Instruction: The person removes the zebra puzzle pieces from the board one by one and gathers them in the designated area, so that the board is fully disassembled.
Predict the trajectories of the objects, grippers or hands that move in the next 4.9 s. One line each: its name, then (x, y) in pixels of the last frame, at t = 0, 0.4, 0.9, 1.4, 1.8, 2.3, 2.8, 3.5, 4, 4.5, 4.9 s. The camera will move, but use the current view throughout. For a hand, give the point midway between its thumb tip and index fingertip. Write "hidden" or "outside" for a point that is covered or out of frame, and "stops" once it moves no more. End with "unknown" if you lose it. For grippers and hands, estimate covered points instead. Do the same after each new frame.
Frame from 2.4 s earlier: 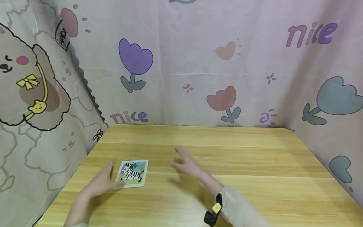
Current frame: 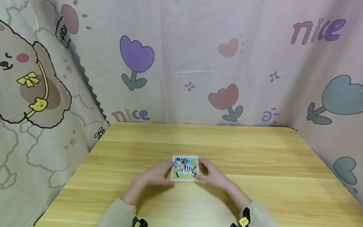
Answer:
square zebra puzzle board: (185, 169) (196, 171) (200, 171) stops
blue puzzle piece with zebra forehead: (178, 161) (188, 163) (192, 163) (192, 162) (192, 162) (192, 162) (192, 162) (193, 161) (193, 160) (215, 159) (227, 157)
puzzle piece with zebra mane and tree: (185, 161) (195, 162) (199, 162) stops
puzzle piece with sky and green tree: (192, 162) (202, 164) (207, 164) stops
puzzle piece with pink zebra muzzle: (177, 168) (187, 169) (192, 169) stops
puzzle piece with zebra stripes: (185, 169) (196, 171) (200, 171) stops
left hand: (170, 174) (180, 177) (186, 176) (187, 189) unknown
right hand: (193, 169) (203, 171) (209, 169) (198, 164) (189, 163) (189, 163) (188, 163) (188, 163) (189, 160) (211, 158) (224, 156)

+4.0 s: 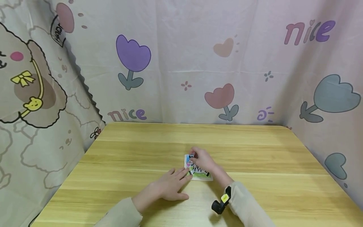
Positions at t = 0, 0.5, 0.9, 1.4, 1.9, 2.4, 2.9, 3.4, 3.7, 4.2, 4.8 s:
blue puzzle piece with zebra forehead: (191, 158) (211, 157) (224, 155) (221, 154) stops
right hand: (186, 159) (208, 156) (221, 154) (219, 153) (214, 150) (193, 157) (189, 163) (189, 164) (189, 163) (189, 161) (191, 160)

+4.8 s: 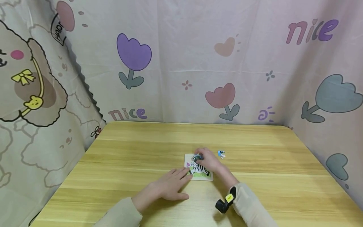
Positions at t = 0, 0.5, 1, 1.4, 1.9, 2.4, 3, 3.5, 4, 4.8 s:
puzzle piece with zebra mane and tree: (198, 157) (198, 156) (208, 151) (230, 152) stops
right hand: (192, 159) (191, 158) (205, 152) (228, 151) (231, 153) (230, 152) (219, 149) (203, 159) (199, 165) (199, 166)

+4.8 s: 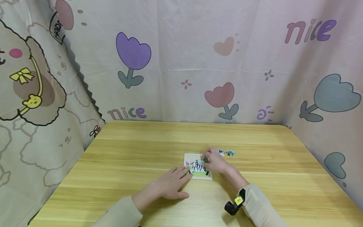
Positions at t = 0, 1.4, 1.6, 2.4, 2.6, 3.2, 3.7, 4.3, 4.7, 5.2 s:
puzzle piece with sky and green tree: (205, 159) (214, 156) (221, 155) (242, 153) (245, 154) (241, 154) stops
right hand: (198, 165) (209, 156) (217, 155) (239, 152) (241, 153) (239, 154) (239, 153) (220, 147) (199, 156) (189, 164)

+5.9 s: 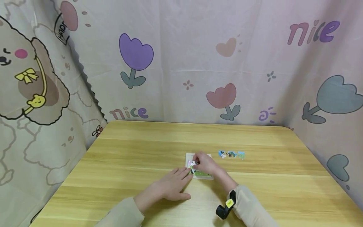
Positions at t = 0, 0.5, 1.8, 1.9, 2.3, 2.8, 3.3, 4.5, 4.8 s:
puzzle piece with pink zebra muzzle: (192, 164) (191, 164) (225, 163) (225, 164) (224, 165) (224, 163) hidden (225, 163) (225, 163)
right hand: (190, 167) (190, 165) (224, 162) (224, 163) (224, 164) (224, 163) (212, 158) (195, 167) (195, 167)

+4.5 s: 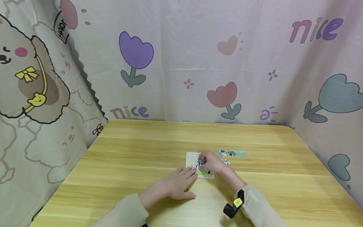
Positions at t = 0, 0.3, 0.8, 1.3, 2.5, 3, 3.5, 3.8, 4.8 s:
puzzle piece with zebra stripes: (199, 164) (199, 163) (199, 162) (200, 162) (234, 163) (235, 164) (235, 163) (236, 164) hidden
right hand: (195, 166) (195, 166) (195, 165) (197, 162) (232, 160) (234, 162) (233, 162) (234, 163) (209, 160)

